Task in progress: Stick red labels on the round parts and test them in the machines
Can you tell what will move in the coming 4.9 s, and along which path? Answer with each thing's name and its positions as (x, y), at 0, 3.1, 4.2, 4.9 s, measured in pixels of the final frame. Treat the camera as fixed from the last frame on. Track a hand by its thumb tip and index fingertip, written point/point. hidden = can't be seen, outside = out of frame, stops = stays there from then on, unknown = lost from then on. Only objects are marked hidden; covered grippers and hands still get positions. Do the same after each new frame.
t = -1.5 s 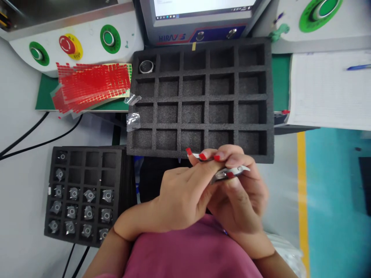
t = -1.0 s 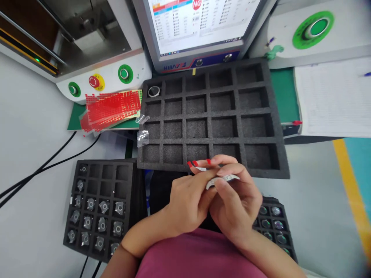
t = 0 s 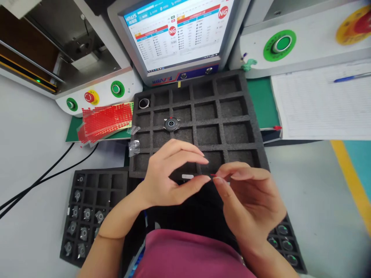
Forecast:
dark round watch case: hidden (129, 173) (172, 182) (176, 183)
small red label: (213, 175) (181, 195) stops
left hand: (211, 175)/(208, 166) (134, 173)/(134, 166) (177, 201)/(173, 157) (180, 200)/(177, 157)
right hand: (213, 178)/(231, 182) (178, 196)/(194, 199) (170, 191)/(196, 204) (170, 190)/(198, 201)

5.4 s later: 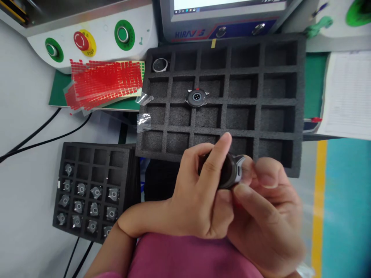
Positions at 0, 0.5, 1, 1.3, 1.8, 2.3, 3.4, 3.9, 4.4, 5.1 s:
dark round watch case: (228, 171) (227, 171) (234, 178) (242, 184) (244, 190) (241, 195) (233, 181) (241, 192) (230, 182) (235, 179)
small red label: (235, 184) (235, 180) (236, 176) (244, 185) hidden hidden (235, 183) (248, 195) (240, 178) (232, 160)
small red label: hidden hidden (201, 157) (193, 167) (199, 149) (188, 159) (189, 157) (195, 159) (192, 151) (261, 119)
left hand: (240, 198)/(240, 135) (239, 201)/(253, 144) (239, 194)/(246, 183) (239, 195)/(242, 188) (228, 195)/(240, 189) (219, 196)/(246, 175) (223, 182)/(233, 175) (223, 189)/(236, 181) (219, 186)/(229, 174) (242, 190)/(233, 162)

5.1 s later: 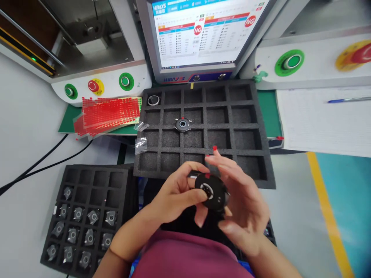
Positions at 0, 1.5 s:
dark round watch case: (210, 192) (269, 132)
small red label: (214, 148) (323, 112)
left hand: (211, 198)/(211, 178) (187, 125)/(185, 115)
right hand: (212, 219)/(216, 169) (251, 139)/(271, 119)

